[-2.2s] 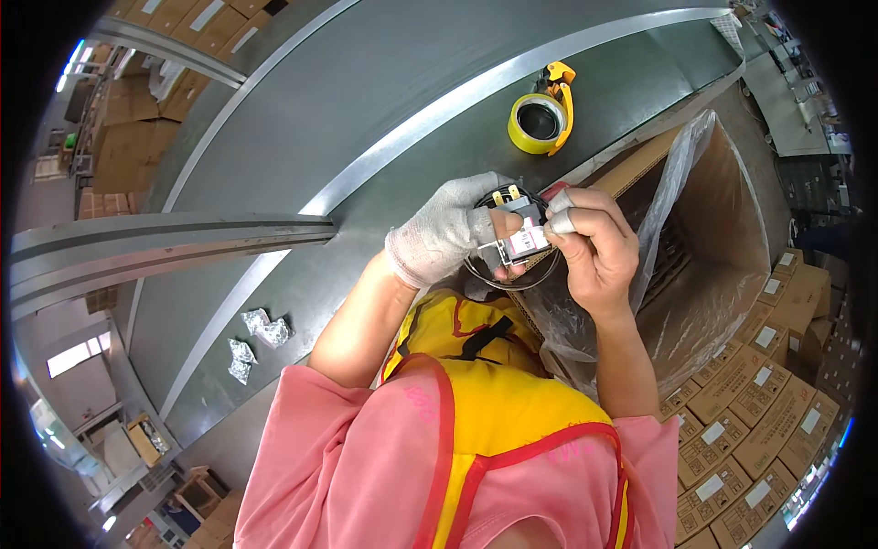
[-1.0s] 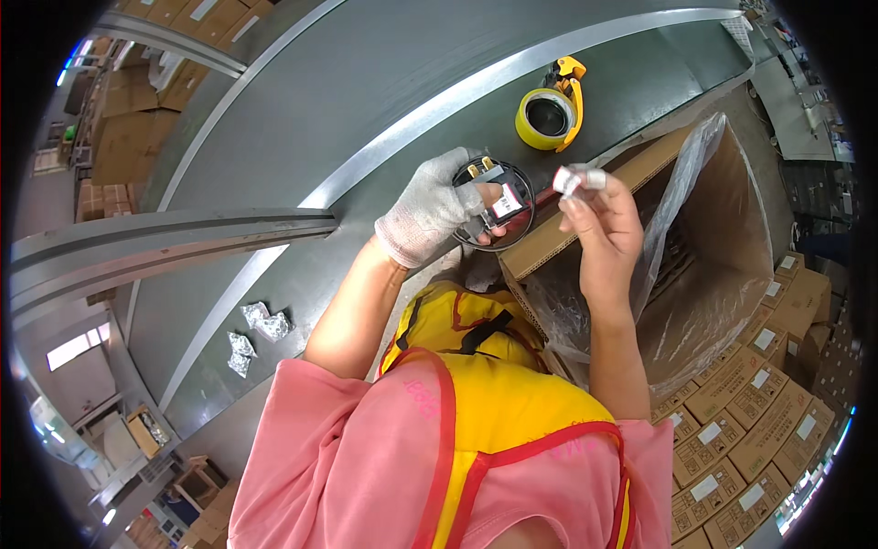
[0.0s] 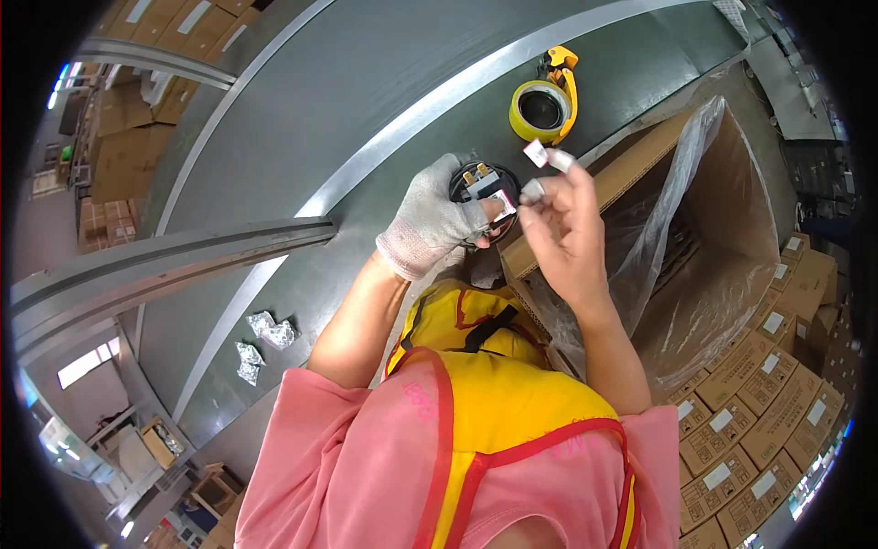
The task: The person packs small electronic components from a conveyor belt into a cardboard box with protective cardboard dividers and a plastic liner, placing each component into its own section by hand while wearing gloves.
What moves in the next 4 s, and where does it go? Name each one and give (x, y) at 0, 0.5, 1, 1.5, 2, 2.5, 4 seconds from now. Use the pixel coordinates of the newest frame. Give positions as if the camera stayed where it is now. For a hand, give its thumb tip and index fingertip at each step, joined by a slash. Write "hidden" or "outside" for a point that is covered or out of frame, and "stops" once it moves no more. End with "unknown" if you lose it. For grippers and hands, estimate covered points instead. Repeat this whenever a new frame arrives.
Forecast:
black electronic component with coiled wire: (490, 196) (498, 196) (492, 198) (492, 203) (520, 210) (594, 222) hidden
small white label sticker: (535, 152) (528, 150) (523, 153) (524, 155) (545, 167) (692, 176) (708, 353)
left hand: (502, 206)/(491, 175) (512, 207)/(500, 175) (508, 206)/(496, 178) (512, 209)/(497, 181) (540, 225)/(523, 191) (616, 228)/(600, 181) (613, 315)/(619, 305)
right hand: (528, 213)/(549, 159) (533, 210)/(546, 155) (525, 217)/(537, 157) (525, 220)/(541, 159) (554, 235)/(562, 170) (676, 243)/(698, 188) (707, 372)/(712, 357)

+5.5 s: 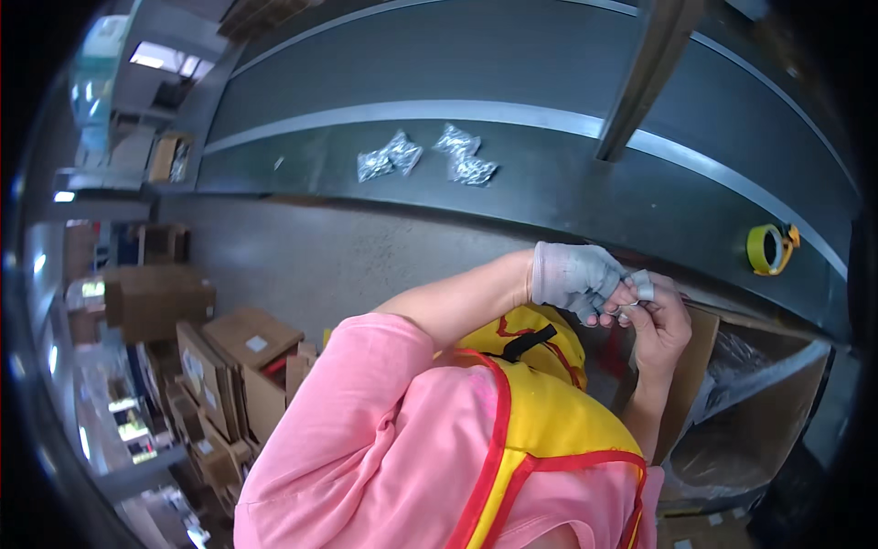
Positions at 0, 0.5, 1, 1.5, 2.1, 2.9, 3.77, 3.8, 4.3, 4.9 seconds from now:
small white label sticker: (631, 302) (556, 295) (492, 288) (514, 285) (538, 281) (611, 260) hidden hidden hidden hidden
left hand: (632, 302)/(629, 309) (554, 280)/(555, 302) (487, 267)/(493, 286) (481, 261)/(474, 278) (525, 276)/(524, 271) (583, 206)/(597, 190) (575, 205)/(587, 184) (575, 205)/(587, 183) (581, 205)/(593, 188) (581, 198)/(601, 186)
right hand: (630, 305)/(641, 288) (577, 301)/(581, 299) (503, 297)/(499, 291) (478, 300)/(483, 297) (538, 291)/(542, 289) (611, 263)/(610, 262) (581, 227)/(579, 227) (582, 227)/(579, 228) (564, 251)/(570, 250) (560, 345)/(556, 345)

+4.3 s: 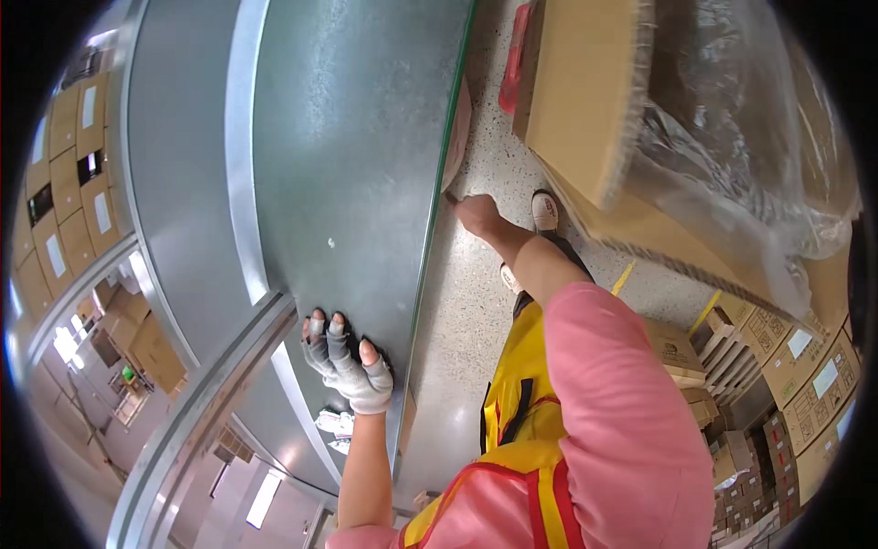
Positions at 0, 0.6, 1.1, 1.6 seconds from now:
left hand: (360, 349)/(332, 324) (353, 331)/(327, 312) (356, 333)/(325, 317) (360, 343)/(330, 327)
right hand: (451, 211)/(451, 198) (574, 243)/(573, 245) (487, 243)/(484, 228) (441, 223)/(441, 218)

